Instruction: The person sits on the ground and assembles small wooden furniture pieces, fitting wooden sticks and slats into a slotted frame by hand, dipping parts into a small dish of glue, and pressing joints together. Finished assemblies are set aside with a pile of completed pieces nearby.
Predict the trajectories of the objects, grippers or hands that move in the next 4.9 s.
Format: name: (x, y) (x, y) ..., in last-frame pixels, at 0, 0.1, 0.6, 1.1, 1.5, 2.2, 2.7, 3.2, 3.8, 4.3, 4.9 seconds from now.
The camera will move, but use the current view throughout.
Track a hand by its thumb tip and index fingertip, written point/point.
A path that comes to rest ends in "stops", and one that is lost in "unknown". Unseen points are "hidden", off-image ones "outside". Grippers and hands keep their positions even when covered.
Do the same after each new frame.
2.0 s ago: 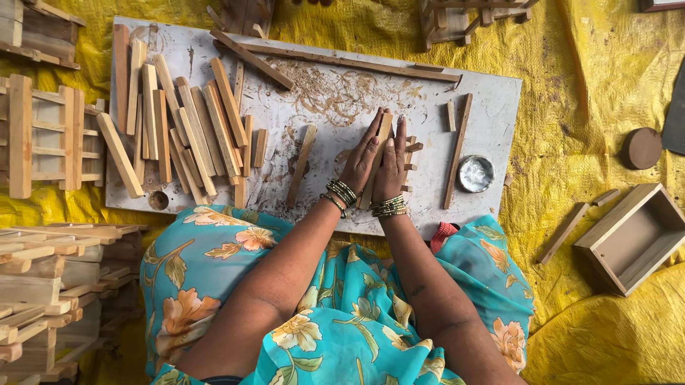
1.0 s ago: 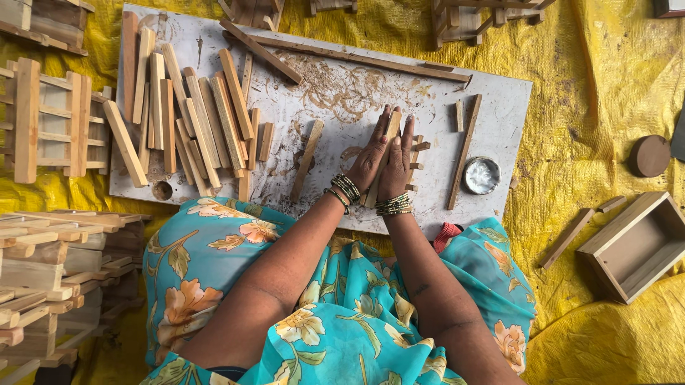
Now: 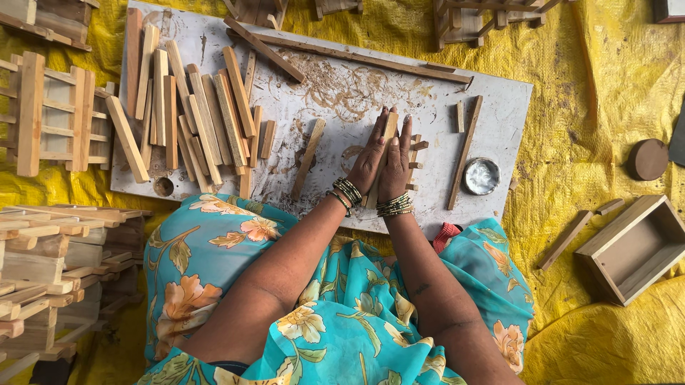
small wooden frame with pegs and one rail: (392, 158) (392, 158) (386, 166) (392, 183) (392, 183) (392, 183) (400, 192) (422, 197) outside outside outside
left hand: (384, 132)/(388, 101) (385, 131)/(388, 100) (358, 131)/(366, 96) (274, 144)/(304, 113) (189, 190)/(221, 173) (242, 175)/(268, 170) (258, 181)/(281, 178) (259, 193)/(278, 186) (258, 233)/(279, 220) (253, 238)/(275, 230) (258, 244)/(276, 236)
right hand: (396, 136)/(409, 111) (394, 136)/(409, 111) (400, 150)/(419, 118) (467, 189)/(498, 172) (409, 231)/(452, 205) (394, 229)/(421, 215) (398, 230)/(447, 215) (465, 235)/(503, 218) outside outside outside

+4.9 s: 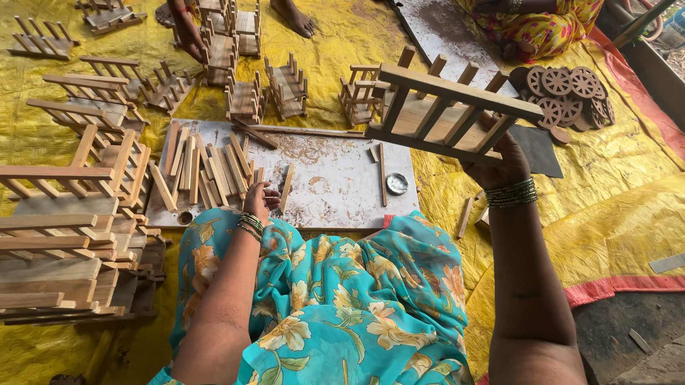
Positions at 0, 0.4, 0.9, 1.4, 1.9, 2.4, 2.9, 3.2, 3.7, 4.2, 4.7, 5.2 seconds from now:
small wooden frame with pegs and one rail: (449, 109) (427, 121) (409, 139) (408, 144) (408, 145) (404, 143) (404, 143) (407, 142) (403, 153) stops
left hand: (264, 167)/(273, 169) (276, 151)/(277, 154) (406, 145)/(423, 98) (407, 157)/(408, 130) (410, 150)/(414, 132) (406, 148)/(402, 130) (404, 145)/(401, 130) (409, 147)/(412, 129) (446, 161)/(447, 135) (446, 155)/(442, 138) (444, 154)/(437, 135) (447, 159)/(440, 139)
right hand: (489, 119)/(474, 115) (477, 125)/(459, 121) (478, 139)/(462, 124) (478, 140)/(459, 125) (470, 142)/(454, 130) (465, 139)/(451, 126) (464, 136)/(450, 126) (463, 138)/(446, 130) (456, 141)/(436, 127) stops

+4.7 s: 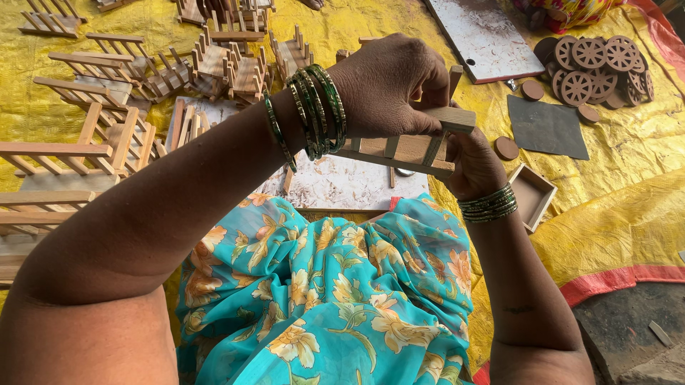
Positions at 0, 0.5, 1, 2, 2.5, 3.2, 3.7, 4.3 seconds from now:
small wooden frame with pegs and one rail: (401, 137) (399, 139) (405, 144) (401, 135) (400, 136) (405, 125) (418, 104) (405, 138)
left hand: (436, 133)/(430, 113) (439, 139)/(432, 116) (436, 146)/(431, 112) (389, 134)/(393, 116) (390, 137)/(395, 119) (406, 98)/(409, 33) (278, 7)/(294, 7) (321, 138)/(319, 70)
right hand: (463, 120)/(439, 106) (459, 120)/(440, 104) (460, 125)/(439, 118) (455, 122)/(435, 111) (455, 125)/(435, 114) (467, 121)/(443, 117) (470, 108)/(448, 102) (461, 137)/(441, 119)

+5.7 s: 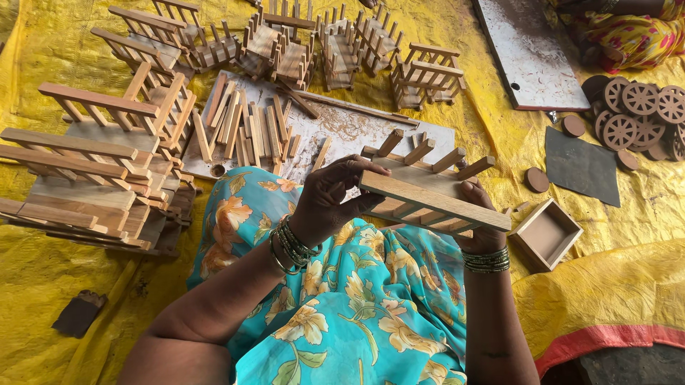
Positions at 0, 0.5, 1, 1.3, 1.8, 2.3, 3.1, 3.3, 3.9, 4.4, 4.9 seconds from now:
small wooden frame with pegs and one rail: (428, 192) (436, 177) (397, 149) (375, 155) (369, 169) stops
left hand: (380, 202)/(385, 173) (339, 162)/(350, 126) (320, 140)/(339, 138) (339, 145)/(353, 144) (345, 147)/(353, 151) (349, 146)/(358, 155) (352, 150)/(354, 154) (351, 149)/(357, 153) (320, 139)/(346, 145) (320, 149)/(318, 154) (287, 143)/(303, 150)
right hand: (471, 186)/(460, 168) (484, 190)/(467, 170) (418, 172)/(433, 162) (383, 173)/(404, 168) (377, 182)/(397, 182) (372, 185)/(398, 174) (372, 191)/(396, 177) (374, 192)/(395, 178) (387, 194)/(405, 179) (426, 192)/(441, 183) (463, 198)/(464, 174)

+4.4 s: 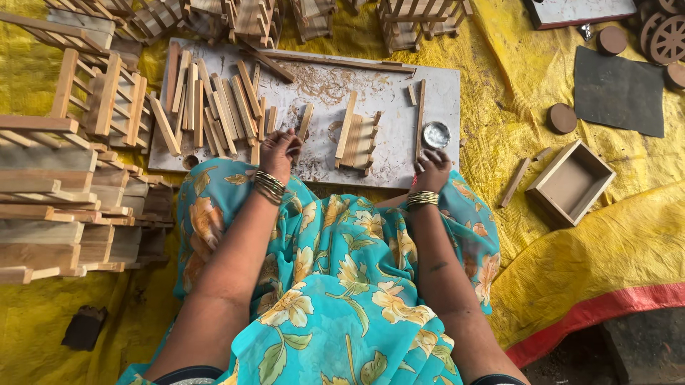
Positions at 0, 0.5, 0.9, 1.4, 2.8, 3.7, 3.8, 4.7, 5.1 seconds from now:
left hand: (294, 122)/(293, 128) (257, 118)/(278, 123) (280, 120)/(299, 126) (289, 122)/(308, 130) (297, 123)/(314, 134) (302, 125)/(319, 137) (304, 126)/(319, 136) stops
right hand: (426, 153)/(443, 141) (469, 155)/(470, 126) (447, 157)/(446, 126) (430, 152)/(443, 134) (403, 139)/(384, 109) (399, 140)/(383, 116) (399, 137)/(384, 116) (399, 137)/(379, 123) (405, 132)/(383, 109)

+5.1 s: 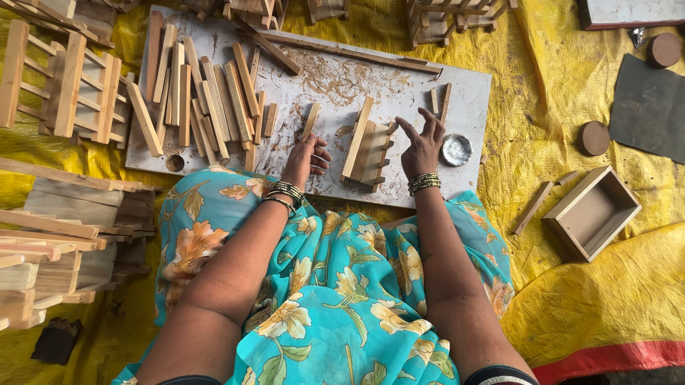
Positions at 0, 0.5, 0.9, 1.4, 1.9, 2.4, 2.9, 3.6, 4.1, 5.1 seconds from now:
right hand: (420, 147)/(398, 119) (464, 158)/(469, 141) (435, 148)/(453, 134) (465, 155)/(470, 131) (423, 167)/(406, 138) (413, 167)/(392, 145) (421, 164)/(402, 144) (410, 158)/(399, 136) (402, 163)/(395, 132) (424, 164)/(403, 134)

